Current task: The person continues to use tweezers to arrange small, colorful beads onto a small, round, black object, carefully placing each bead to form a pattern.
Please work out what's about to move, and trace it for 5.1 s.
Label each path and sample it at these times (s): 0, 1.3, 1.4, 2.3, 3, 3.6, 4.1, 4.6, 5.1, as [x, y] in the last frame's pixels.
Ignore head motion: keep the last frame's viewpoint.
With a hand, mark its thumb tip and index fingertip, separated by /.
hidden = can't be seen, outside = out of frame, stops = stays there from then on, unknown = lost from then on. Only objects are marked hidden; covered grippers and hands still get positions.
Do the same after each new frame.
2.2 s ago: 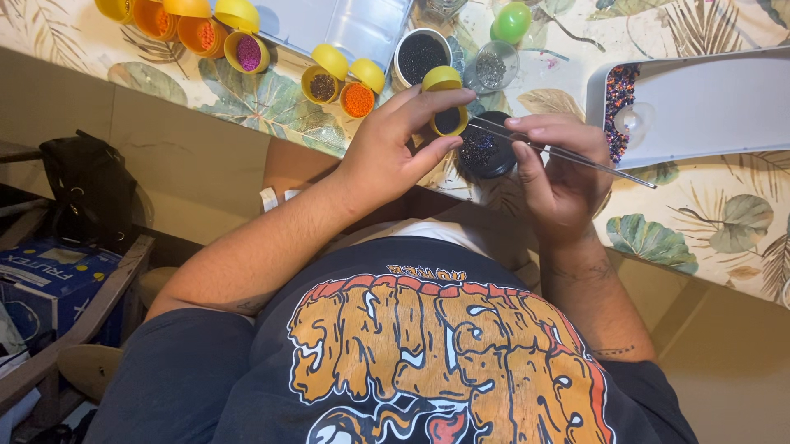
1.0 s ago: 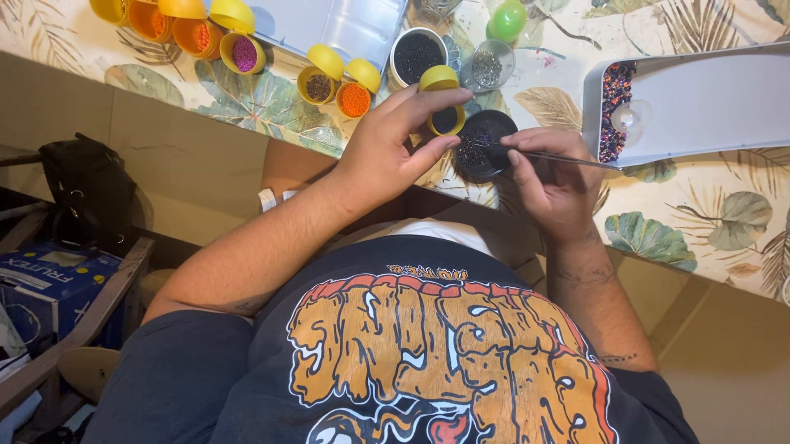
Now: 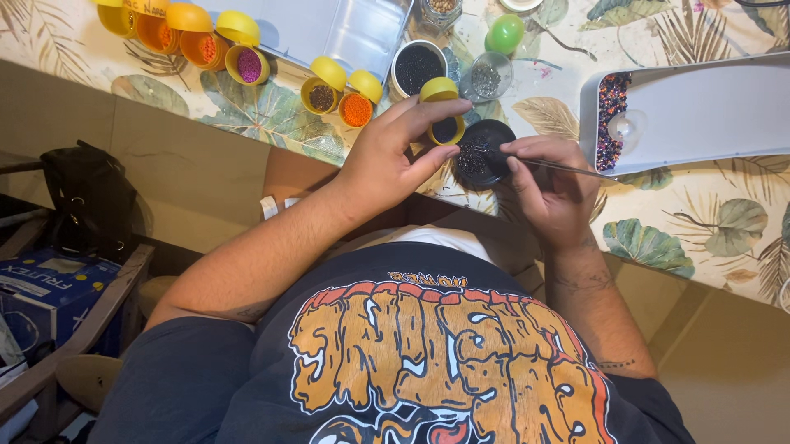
metal tweezers: [548, 164] [552, 164] [552, 166] [554, 166] [554, 160] [540, 158] [510, 163] [531, 148] [558, 176]
yellow flip-top capsule of dark blue beads: [444, 121] [444, 121] [445, 121] [445, 122] [445, 122] [434, 120] [399, 130] [417, 136] [425, 137]
round black dish: [484, 153] [484, 153] [484, 153] [484, 153] [484, 153] [484, 153] [496, 153] [507, 158] [507, 159]
left hand: [458, 144]/[467, 100] [456, 146]/[465, 101] [455, 146]/[467, 101] [457, 145]/[468, 102] [457, 143]/[468, 100] [448, 142]/[452, 97] [417, 155]/[417, 108] [432, 161]/[435, 115] [440, 160]/[446, 114]
right hand: [509, 154]/[519, 155] [518, 155]/[527, 157] [515, 155]/[526, 157] [518, 154]/[527, 157] [506, 151]/[521, 147] [497, 151]/[511, 147] [473, 151]/[482, 148] [493, 138]/[503, 135] [505, 163]/[520, 159]

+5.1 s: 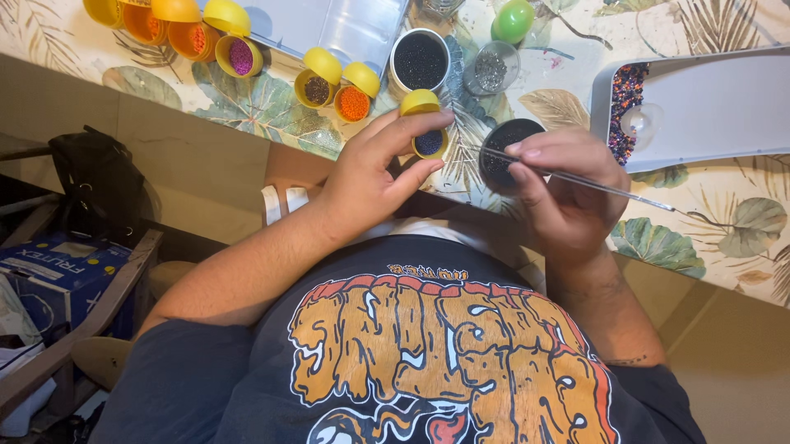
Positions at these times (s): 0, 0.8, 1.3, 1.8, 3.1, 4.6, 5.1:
metal tweezers: [565, 176] [599, 167] [564, 168] [560, 176] [549, 161] [579, 176] [565, 177]
yellow flip-top capsule of dark blue beads: [426, 132] [441, 131] [447, 133] [444, 116] stops
round black dish: [512, 157] [518, 156] [487, 160] [483, 150] stops
left hand: [442, 156]/[448, 108] [457, 155]/[467, 111] [460, 161]/[468, 120] [457, 141]/[464, 95] [457, 140]/[467, 99] stops
right hand: [510, 161]/[525, 157] [566, 155]/[581, 152] [535, 163]/[548, 156] [519, 165]/[532, 164] [511, 145]/[520, 140] [540, 159]/[551, 160] [527, 159]/[538, 159]

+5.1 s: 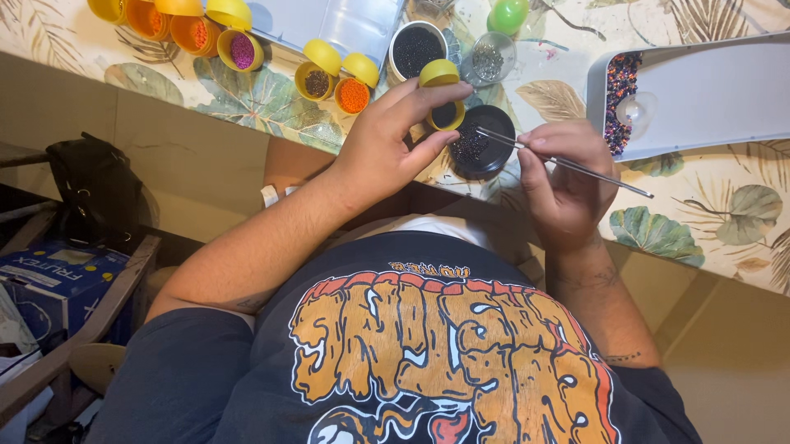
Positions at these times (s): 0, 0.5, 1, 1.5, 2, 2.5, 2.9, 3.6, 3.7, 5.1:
metal tweezers: [564, 163] [547, 167] [546, 169] [553, 152] [542, 162] [540, 163] [539, 162] [544, 152] [553, 155] [580, 165]
right hand: [525, 147]/[537, 145] [515, 152]/[519, 153] [514, 153]/[519, 154] [512, 136]/[523, 134] [510, 148]/[515, 149] [510, 148]/[515, 149] [509, 149]/[513, 147] [502, 136]/[511, 130] [515, 140]/[526, 135] [538, 145]/[552, 149]

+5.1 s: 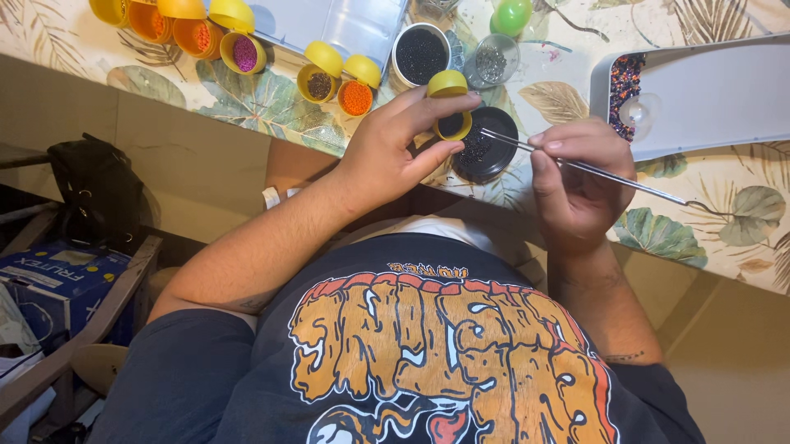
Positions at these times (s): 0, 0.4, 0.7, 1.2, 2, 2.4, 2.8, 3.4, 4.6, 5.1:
metal tweezers: [583, 166] [575, 163] [555, 167] [548, 166] [550, 166] [574, 162] [573, 150] [555, 154] stops
right hand: [541, 146]/[554, 151] [534, 144]/[545, 147] [520, 150]/[526, 152] [517, 151]/[521, 150] [517, 150]/[521, 149] [520, 144]/[534, 145] [530, 136]/[541, 136] [512, 140]/[522, 144] [520, 143]/[530, 147] [522, 143]/[530, 146]

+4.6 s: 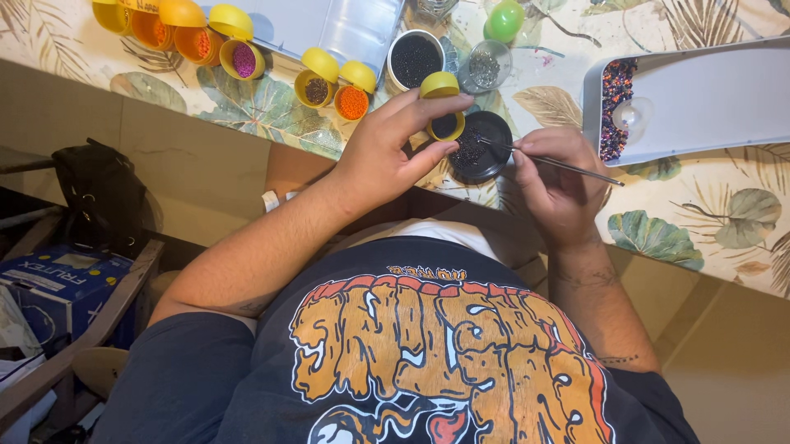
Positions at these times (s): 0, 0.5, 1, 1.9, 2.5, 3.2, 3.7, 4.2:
metal tweezers: [551, 162] [551, 162] [564, 166] [551, 158] [551, 159] [550, 159] [569, 161] [562, 161]

